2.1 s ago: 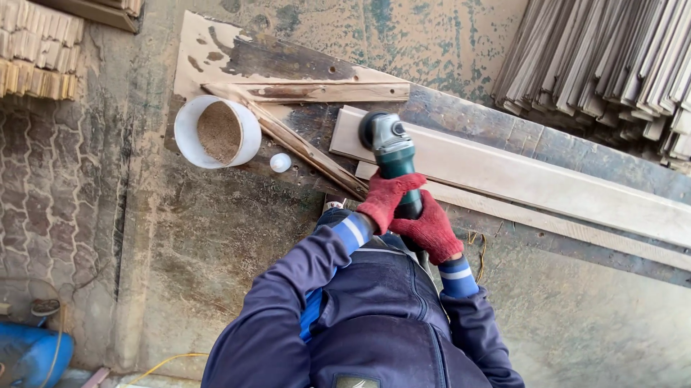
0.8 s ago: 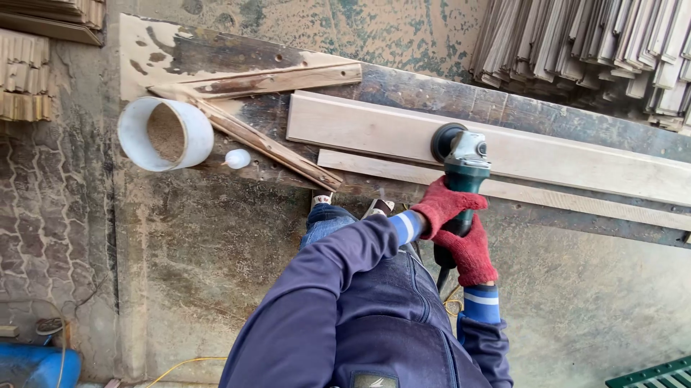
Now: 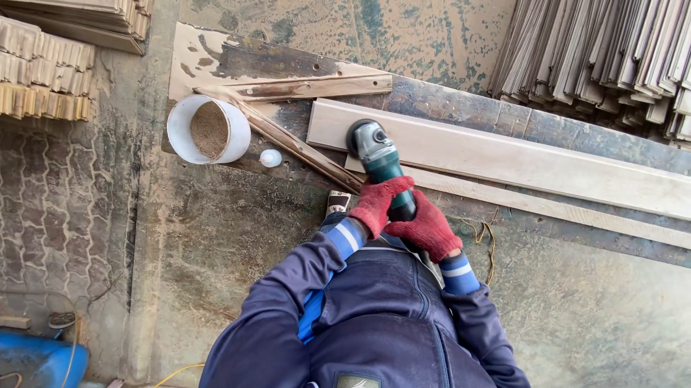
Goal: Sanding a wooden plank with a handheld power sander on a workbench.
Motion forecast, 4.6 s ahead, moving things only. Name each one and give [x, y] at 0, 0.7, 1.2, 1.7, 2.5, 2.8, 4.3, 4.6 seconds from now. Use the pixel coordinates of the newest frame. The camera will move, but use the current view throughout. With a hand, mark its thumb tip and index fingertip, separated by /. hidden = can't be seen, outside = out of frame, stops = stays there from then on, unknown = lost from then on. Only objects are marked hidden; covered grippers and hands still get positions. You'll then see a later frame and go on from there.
teal handheld power sander: [382, 167] [537, 200] [422, 160] [377, 154] [556, 195] [498, 173] [516, 194] [497, 190]
left hand: [415, 179]/[392, 172] [561, 225]/[535, 205] [449, 176]/[431, 165] [408, 165]/[385, 160] [579, 218]/[553, 201] [526, 189]/[501, 177] [541, 221]/[519, 203] [534, 227]/[505, 202]
right hand: [381, 232]/[401, 201] [496, 244]/[515, 238] [409, 223]/[429, 202] [377, 215]/[396, 184] [526, 244]/[544, 234] [482, 233]/[496, 212] [489, 245]/[507, 231] [477, 244]/[494, 227]

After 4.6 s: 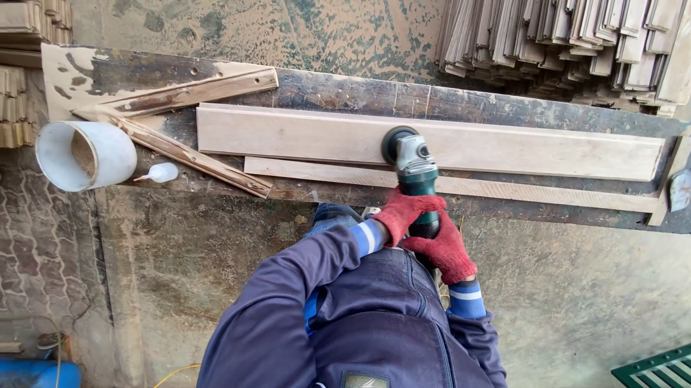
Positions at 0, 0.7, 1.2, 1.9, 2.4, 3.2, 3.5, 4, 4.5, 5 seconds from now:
teal handheld power sander: [417, 180] [401, 182] [347, 182] [348, 180] [389, 189] [366, 185] [319, 181] [386, 186] [350, 174] [475, 189]
left hand: [452, 216]/[433, 191] [427, 196]/[415, 182] [377, 188]/[368, 178] [375, 185]/[365, 177] [416, 200]/[406, 187] [391, 195]/[384, 184] [349, 188]/[340, 181] [404, 204]/[398, 189] [384, 184]/[373, 176] [496, 208]/[480, 189]
right hand: [398, 240]/[421, 219] [377, 243]/[401, 222] [344, 251]/[366, 214] [347, 250]/[367, 215] [380, 256]/[402, 226] [354, 252]/[377, 222] [323, 247]/[344, 208] [359, 247]/[385, 229] [350, 239]/[372, 204] [435, 242]/[459, 235]

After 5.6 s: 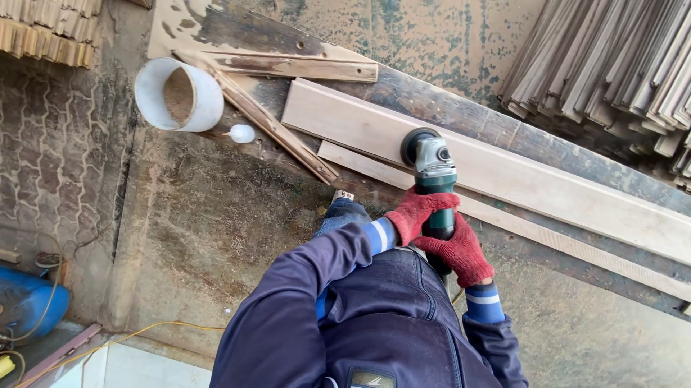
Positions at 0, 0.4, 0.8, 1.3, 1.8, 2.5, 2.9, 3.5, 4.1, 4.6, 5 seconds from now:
teal handheld power sander: [434, 184] [399, 173] [541, 218] [540, 214] [401, 164] [533, 230] [487, 203] [374, 157] [518, 220] [457, 171] [559, 221]
left hand: [455, 198]/[446, 187] [424, 185]/[404, 180] [554, 235]/[539, 218] [554, 232]/[538, 214] [433, 177]/[415, 169] [550, 253]/[533, 230] [506, 225]/[490, 207] [403, 164]/[393, 161] [533, 238]/[518, 221] [487, 188]/[467, 176] [576, 237]/[553, 220]
right hand: [408, 241]/[433, 223] [382, 229]/[408, 207] [495, 255]/[511, 251] [496, 255]/[514, 249] [389, 227]/[410, 203] [487, 269]/[505, 265] [451, 253]/[470, 241] [367, 218]/[389, 193] [477, 259]/[493, 253] [441, 231]/[458, 209] [511, 254]/[527, 253]

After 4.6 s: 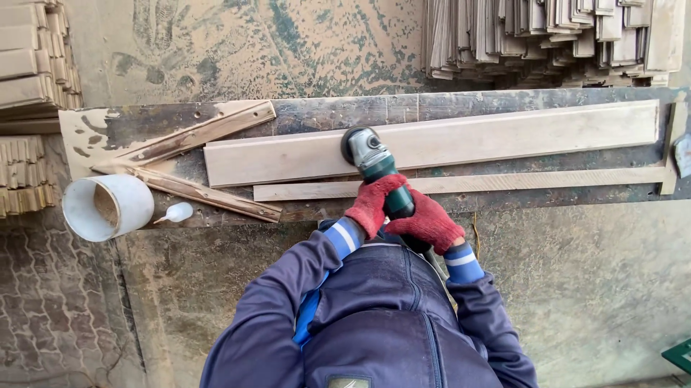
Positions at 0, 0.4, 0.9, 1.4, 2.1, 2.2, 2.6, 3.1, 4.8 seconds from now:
teal handheld power sander: [380, 171] [490, 181] [368, 189] [328, 182] [610, 277] [617, 299] [624, 378] outside hidden
wide pale wooden plank: [434, 143] [434, 143] [434, 143] [434, 143] [434, 143] [434, 143] [448, 96] [496, 63] [434, 127]
left hand: [411, 177]/[397, 171] [508, 191]/[490, 181] [394, 198]/[384, 188] [359, 188]/[350, 182] [566, 277]/[574, 252] [521, 226]/[540, 191] [457, 135]/[460, 77] [499, 92]/[497, 73] [440, 134]/[444, 136]
right hand: [382, 231]/[398, 204] [457, 228]/[475, 221] [358, 250]/[380, 224] [334, 242]/[354, 208] [558, 286]/[574, 267] [568, 309]/[580, 289] [578, 376]/[596, 356] [572, 386]/[590, 369] unknown

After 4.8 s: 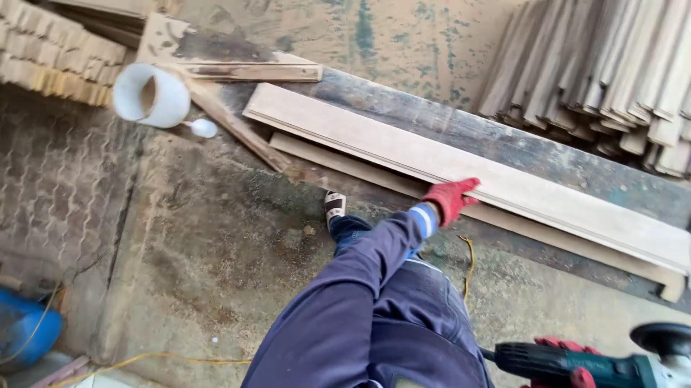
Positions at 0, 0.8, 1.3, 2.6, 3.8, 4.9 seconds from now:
teal handheld power sander: hidden outside [509, 272] [364, 173] [313, 152] [363, 155]
left hand: [465, 176]/[469, 182] [465, 198]/[465, 161] [468, 283]/[492, 258] [375, 185]/[375, 178] [320, 151]/[336, 159] [378, 166]/[381, 162]

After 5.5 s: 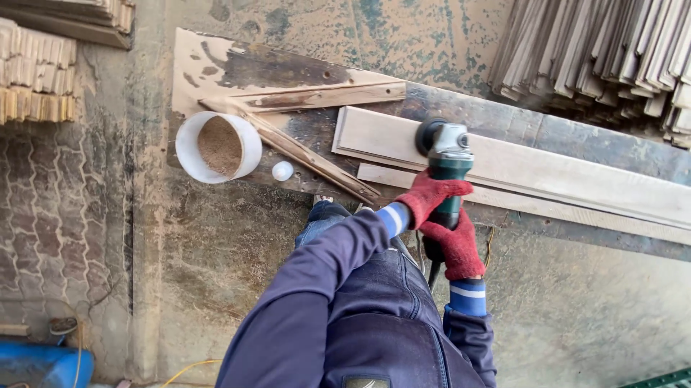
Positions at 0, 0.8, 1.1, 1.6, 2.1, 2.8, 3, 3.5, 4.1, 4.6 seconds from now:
teal handheld power sander: [447, 175] [437, 183] [376, 175] [370, 156] [426, 168] [416, 175] [418, 180] [524, 189] [462, 179] [496, 183]
left hand: [467, 190]/[453, 179] [460, 199]/[445, 183] [388, 191]/[391, 190] [390, 168]/[382, 163] [451, 179]/[438, 167] [436, 196]/[431, 180] [444, 196]/[428, 184] [547, 205]/[522, 187] [492, 190]/[472, 181] [520, 197]/[502, 184]
right hand: [418, 227]/[439, 218] [408, 236]/[428, 227] [362, 237]/[383, 218] [353, 221]/[373, 203] [397, 224]/[417, 213] [387, 231]/[407, 218] [395, 236]/[415, 223] [490, 231]/[501, 228] [448, 235]/[463, 218] [469, 234]/[484, 223]

